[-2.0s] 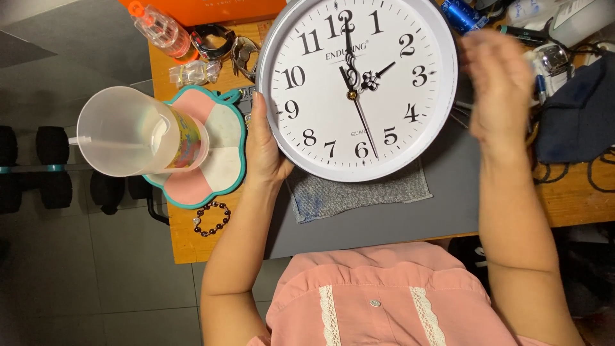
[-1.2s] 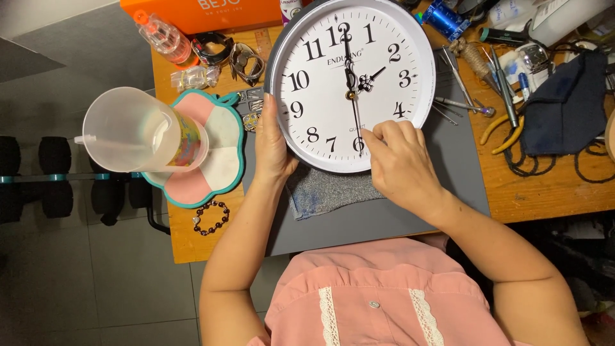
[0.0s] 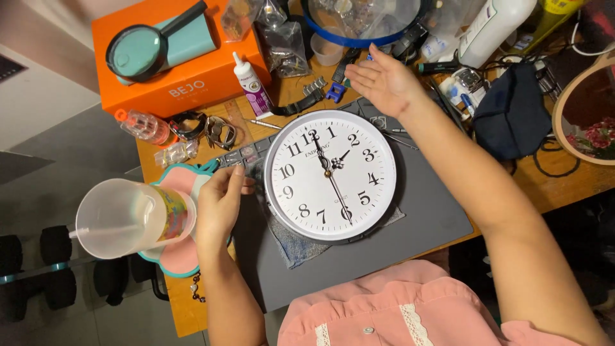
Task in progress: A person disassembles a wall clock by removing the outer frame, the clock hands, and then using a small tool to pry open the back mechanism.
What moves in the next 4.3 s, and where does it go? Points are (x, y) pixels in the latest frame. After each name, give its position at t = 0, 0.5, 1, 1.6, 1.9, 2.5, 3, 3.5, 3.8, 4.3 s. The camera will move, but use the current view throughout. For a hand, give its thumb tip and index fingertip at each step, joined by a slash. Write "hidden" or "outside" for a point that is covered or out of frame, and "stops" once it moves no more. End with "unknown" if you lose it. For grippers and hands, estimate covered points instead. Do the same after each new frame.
blue-rimmed clear clock cover: (363, 13) outside outside (368, 147) (298, 121) (294, 118) (338, 138) (310, 148) (308, 147) (348, 167)
dark navy cloth: (512, 113) (512, 113) (512, 113) (512, 113) (512, 113) (501, 104) (319, 133) (268, 151) (346, 55) (323, 122)
left hand: (243, 170)/(250, 175) (241, 169)/(245, 164) (248, 169)/(251, 157) (293, 198)/(282, 163) (254, 196)/(235, 156) (262, 194)/(236, 150) (299, 205)/(279, 158) (294, 211)/(280, 174) (287, 214)/(267, 158) (307, 228)/(291, 164)
right hand: (370, 50)/(357, 65) (375, 9)/(367, 16) (411, 32)/(401, 26) (394, 194)/(375, 183) (453, 132)/(438, 126) (498, 126)/(506, 105) (327, 163)/(319, 160) (262, 184)/(265, 172) (339, 77)/(337, 73) (324, 119)/(321, 110)

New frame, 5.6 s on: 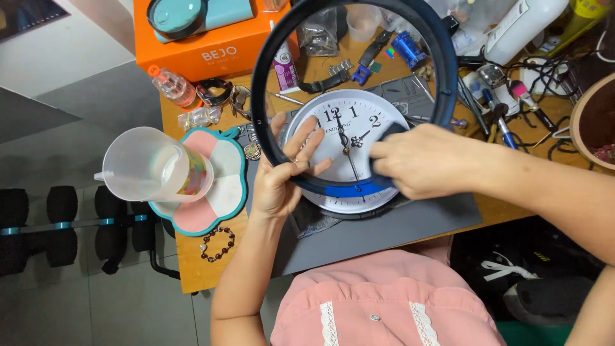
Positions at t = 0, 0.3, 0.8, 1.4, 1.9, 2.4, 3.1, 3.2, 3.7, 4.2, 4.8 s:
blue-rimmed clear clock cover: (354, 91) (354, 82) (352, 82) (385, 100) (358, 105) (360, 87) (360, 94) (361, 95) (344, 86) (248, 69) (230, 67)
dark navy cloth: (389, 144) (400, 26) (390, 136) (486, 95) (449, 81) (454, 73) (398, 16) (338, 14) (357, 31) (497, 56) (506, 51)
left hand: (306, 169)/(285, 115) (301, 168)/(275, 113) (299, 163)/(270, 108) (217, 164)/(301, 111) (299, 180)/(287, 116) (295, 169)/(294, 114) (318, 171)/(310, 125) (318, 173)/(310, 126) (305, 169)/(291, 123) (249, 167)/(214, 122) (237, 170)/(200, 122)
right hand: (395, 158)/(379, 156) (451, 60)/(434, 51) (401, 136)/(391, 114) (460, 147)/(454, 118) (411, 122)/(414, 119) (415, 118)/(414, 112) (399, 3)/outside (333, 47)/(325, 40) (356, 69)/(344, 64) (487, 62)/(502, 43) (410, 144)/(406, 141)

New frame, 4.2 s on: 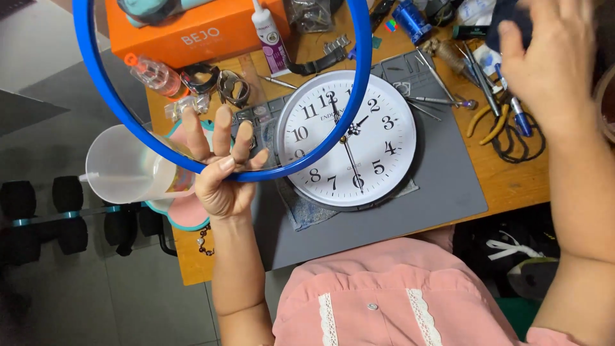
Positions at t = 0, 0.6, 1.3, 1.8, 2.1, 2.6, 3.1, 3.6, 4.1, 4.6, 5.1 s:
white-faced wall clock body: (346, 139) (346, 135) outside hidden hidden hidden hidden hidden hidden hidden hidden
blue-rimmed clear clock cover: (223, 53) (203, 51) (252, 55) (287, 98) (311, 144) (344, 155) (341, 155) (332, 151) (332, 150) (331, 151) (342, 149)
left hand: (233, 161)/(191, 114) (220, 164)/(176, 115) (244, 163)/(208, 112) (274, 166)/(242, 113) (307, 200)/(304, 151) (329, 211)/(348, 201) (260, 194)/(263, 167) (279, 174)/(276, 165) (279, 167)/(274, 152) (274, 180)/(250, 160) (280, 180)/(271, 174)
right hand: (497, 31)/(516, 8) (408, 127)/(404, 123) outside outside (473, 24)/(415, 74) (404, 143)/(386, 130) (391, 153)/(390, 144) (397, 140)/(401, 114) (387, 143)/(403, 116) (378, 156)/(399, 126) (410, 139)/(410, 123)

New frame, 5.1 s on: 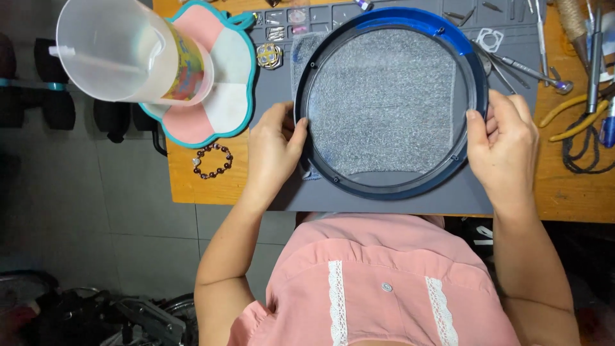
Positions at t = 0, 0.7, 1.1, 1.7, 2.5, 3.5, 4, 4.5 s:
blue-rimmed clear clock cover: (390, 103) (387, 104) (387, 101) (379, 105) (379, 110) (383, 116) (378, 116) (376, 112)
pink-bristled makeup brush: outside outside outside outside outside outside outside (506, 106)
left hand: (304, 121)/(294, 111) (301, 128)/(298, 99) (320, 137)/(312, 103) (292, 129)/(297, 101) (303, 137)/(294, 107) (329, 163)/(302, 109) (331, 162)/(305, 105) (286, 139)/(279, 110)
right hand: (476, 114)/(485, 93) (434, 137)/(448, 107) (443, 132)/(468, 98) (436, 140)/(459, 111) (478, 90)/(473, 73) (437, 137)/(469, 99) outside (533, 95)/(543, 76)

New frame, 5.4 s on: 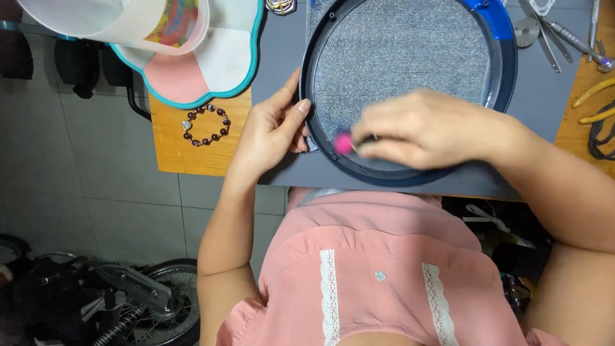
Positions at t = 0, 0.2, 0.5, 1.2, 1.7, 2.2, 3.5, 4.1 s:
white-faced wall clock body: hidden hidden hidden hidden hidden outside (503, 82) (506, 108)
blue-rimmed clear clock cover: (407, 77) (406, 82) (408, 82) (408, 85) (415, 84) (422, 92) (326, 147) (326, 147)
pink-bristled makeup brush: (352, 141) (417, 42) (383, 145) (382, 154) (380, 162) outside outside hidden
left hand: (306, 105)/(302, 69) (308, 106)/(304, 69) (305, 106)/(303, 70) (311, 105)/(309, 69) (310, 103)/(307, 72) (321, 99)/(316, 62) (333, 110)/(359, 73) (383, 154)/(388, 105)
right hand: (367, 133)/(360, 124) (401, 70)/(418, 72) (373, 148)/(377, 145) (473, 95)/(469, 93) (380, 139)/(384, 134) outside outside outside

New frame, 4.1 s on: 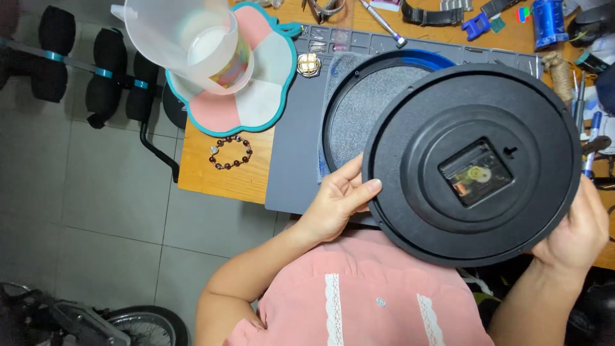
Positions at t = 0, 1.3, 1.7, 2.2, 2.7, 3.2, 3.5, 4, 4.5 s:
white-faced wall clock body: (471, 165) (423, 136) (419, 139) (418, 139) (414, 138) (412, 130) (408, 137) (416, 138) (415, 137)
left hand: (376, 183)/(381, 148) (331, 121)/(324, 121) (330, 124)/(321, 124) (328, 124)/(317, 122) (324, 131)/(320, 121) (379, 150)/(383, 98) (390, 185)/(427, 98) (360, 175)/(411, 94) (370, 185)/(414, 99)
right hand: (572, 183)/(558, 163) (481, 151)/(494, 133) (477, 155)/(496, 136) (470, 155)/(485, 132) (476, 154)/(489, 136) (513, 165)/(525, 156) (467, 203)/(486, 170) (414, 200)/(464, 148) (405, 198)/(457, 143)

